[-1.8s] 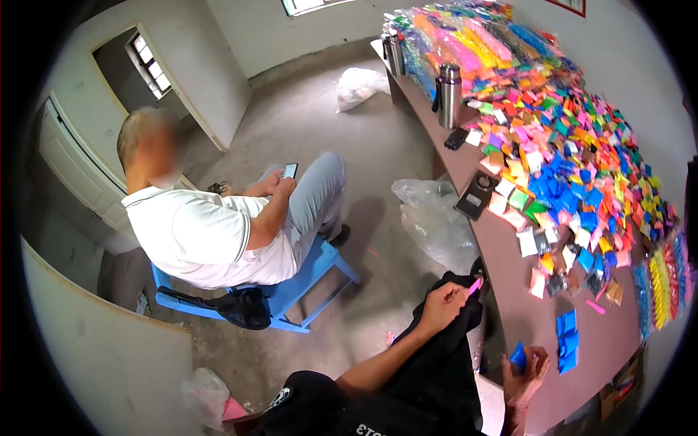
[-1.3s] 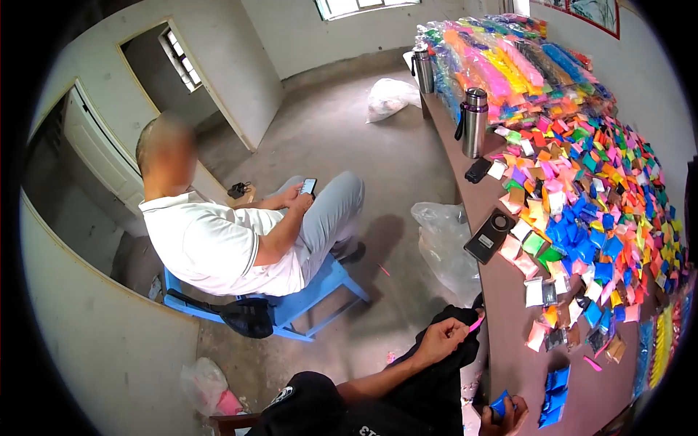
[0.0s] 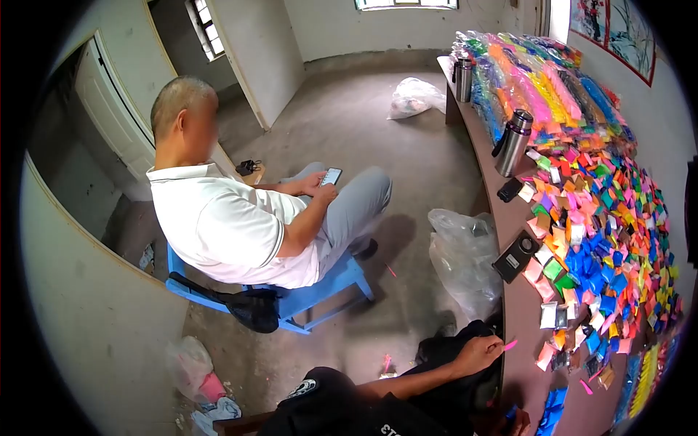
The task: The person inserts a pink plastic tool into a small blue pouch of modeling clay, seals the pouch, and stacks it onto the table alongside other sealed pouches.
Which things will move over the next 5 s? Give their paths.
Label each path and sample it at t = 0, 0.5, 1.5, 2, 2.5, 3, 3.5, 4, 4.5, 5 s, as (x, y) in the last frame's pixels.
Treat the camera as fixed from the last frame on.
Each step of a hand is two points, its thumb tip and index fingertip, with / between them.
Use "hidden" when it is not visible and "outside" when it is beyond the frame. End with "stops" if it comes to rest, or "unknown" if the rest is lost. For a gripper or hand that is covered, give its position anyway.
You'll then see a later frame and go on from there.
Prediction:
pink plastic clay tool: (508, 347) (500, 345) (507, 358) (529, 409) (527, 395) (523, 413) (521, 413) (519, 393) (506, 372) (503, 370)
small blue clay pouch: (511, 414) (521, 416) (520, 421) (516, 415) (510, 416) (504, 419) (507, 416) (516, 428) (544, 431) (542, 430)
left hand: (503, 347)/(500, 347) (494, 344)/(489, 347) (503, 357)/(498, 362) (523, 408)/(521, 407) (519, 400)/(516, 396) (518, 414)/(518, 412) (517, 414)/(517, 412) (516, 396)/(515, 393) (504, 376)/(500, 375) (501, 374)/(497, 373)
right hand: (507, 417)/(515, 410) (509, 423)/(526, 413) (512, 427)/(526, 418) (511, 424)/(520, 413) (504, 421)/(518, 414) (509, 424)/(522, 417) (509, 421)/(509, 421) (521, 433)/(529, 427) outside/(558, 435) outside/(551, 432)

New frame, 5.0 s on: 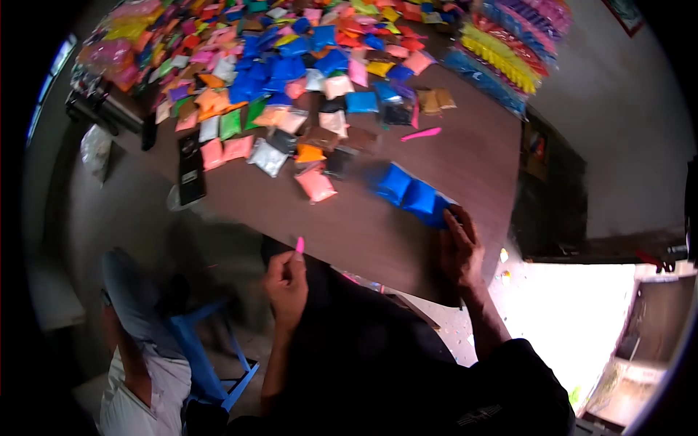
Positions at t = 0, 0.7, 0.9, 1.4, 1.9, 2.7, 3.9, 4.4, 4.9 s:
pink plastic clay tool: (300, 247) (298, 249) (286, 231) (290, 193) (288, 192) (277, 206) stops
small blue clay pouch: hidden hidden hidden hidden (241, 77) (294, 237) (321, 275) (332, 267) (331, 272)
left hand: (297, 257)/(296, 259) (291, 257)/(291, 260) (277, 239)/(275, 241) (281, 202)/(273, 198) (278, 201)/(272, 202) (276, 236)/(279, 228) (314, 276)/(315, 276) (334, 264)/(333, 251) (338, 273)/(342, 269)
right hand: (447, 232)/(446, 213) (458, 221)/(461, 202) (411, 176)/(406, 163) (239, 104)/(238, 88) (239, 88)/(235, 76) (307, 243)/(303, 234) (318, 263)/(316, 264) (331, 248)/(331, 252) (332, 254)/(333, 261)

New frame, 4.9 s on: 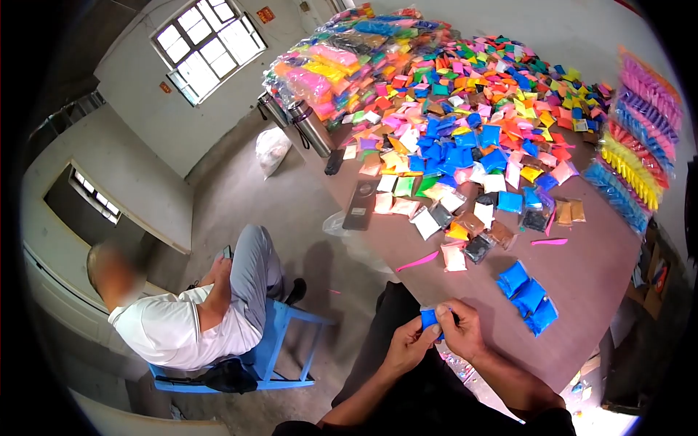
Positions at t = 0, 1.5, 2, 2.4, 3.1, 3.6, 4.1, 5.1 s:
left hand: (437, 326)/(441, 325) (421, 319)/(425, 320) (415, 318)/(421, 317) (422, 321)/(427, 320) (426, 325)/(428, 325) (422, 324)/(423, 325) (422, 324)/(424, 323) (417, 321)/(419, 321)
right hand: (440, 309)/(438, 316) (430, 317)/(434, 319) stops

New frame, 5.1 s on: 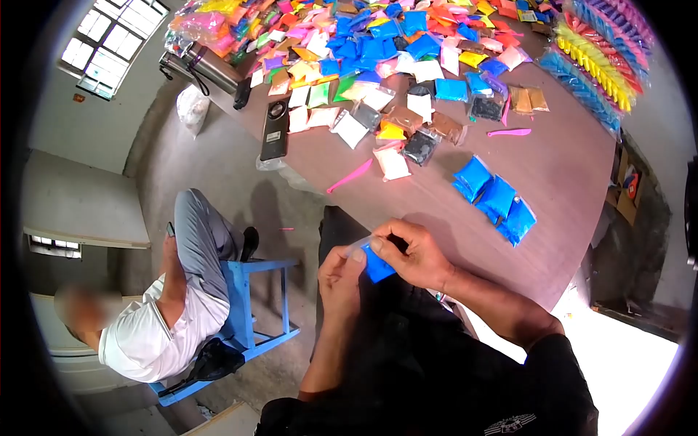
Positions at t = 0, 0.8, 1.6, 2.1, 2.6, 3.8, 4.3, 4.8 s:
small blue clay pouch: (375, 261) (366, 260) (360, 256) (362, 253) (366, 253) (366, 266) (360, 259) (363, 247)
left hand: (361, 253)/(363, 252) (353, 254)/(353, 248) (356, 257)/(355, 250) (350, 261)/(356, 252) (351, 261)/(359, 262) (347, 258)/(354, 259) (355, 263)/(354, 258) (366, 251)/(367, 245)
right hand: (374, 244)/(374, 244) (367, 267)/(368, 250) (365, 268)/(367, 253) (371, 258)/(374, 250) (372, 250)/(375, 246) (373, 262)/(372, 253) (372, 260)/(370, 251) (377, 246)/(377, 243)

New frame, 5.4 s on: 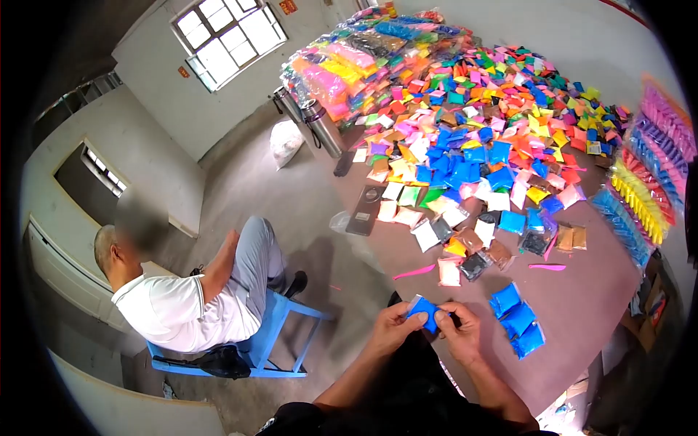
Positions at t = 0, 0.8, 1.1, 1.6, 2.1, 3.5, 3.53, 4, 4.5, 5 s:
small blue clay pouch: (424, 314) (436, 310) (436, 317) (433, 321) (427, 328) (425, 334) (425, 334) (424, 338) (414, 332) (407, 330)
left hand: (425, 316)/(425, 312) (437, 323)/(440, 313) (440, 327)/(444, 320) (432, 328)/(435, 325) (422, 323)/(426, 320) (413, 318)/(418, 326) (413, 318)/(417, 326) (415, 325)/(419, 330) (410, 332)/(415, 328) (400, 343)/(405, 337)
right hand: (437, 315)/(436, 312) (446, 309)/(443, 307) (443, 312)/(439, 314) (440, 312)/(437, 317) (436, 317)/(433, 318) (435, 319)/(433, 325) (435, 319)/(434, 326) (432, 323)/(433, 330) (414, 328)/(420, 331) (411, 332)/(412, 337)

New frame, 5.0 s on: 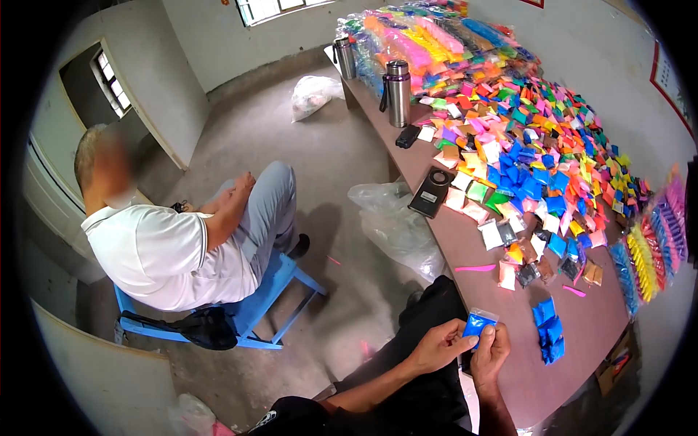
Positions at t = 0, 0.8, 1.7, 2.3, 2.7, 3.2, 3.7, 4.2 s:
small blue clay pouch: (479, 326) (442, 327) (466, 341) (477, 345) (476, 348) (472, 342) (482, 336) (480, 329)
left hand: (470, 338)/(472, 333) (438, 327)/(438, 327) (463, 330)/(466, 329) (476, 334)/(479, 334) (477, 339)/(480, 335) stops
right hand: (489, 328)/(482, 333) (451, 327)/(450, 329) (475, 333)/(477, 333) (491, 331)/(490, 337) (491, 333)/(491, 340) (491, 331)/(487, 335) (498, 328)/(491, 335) (492, 329)/(489, 327)

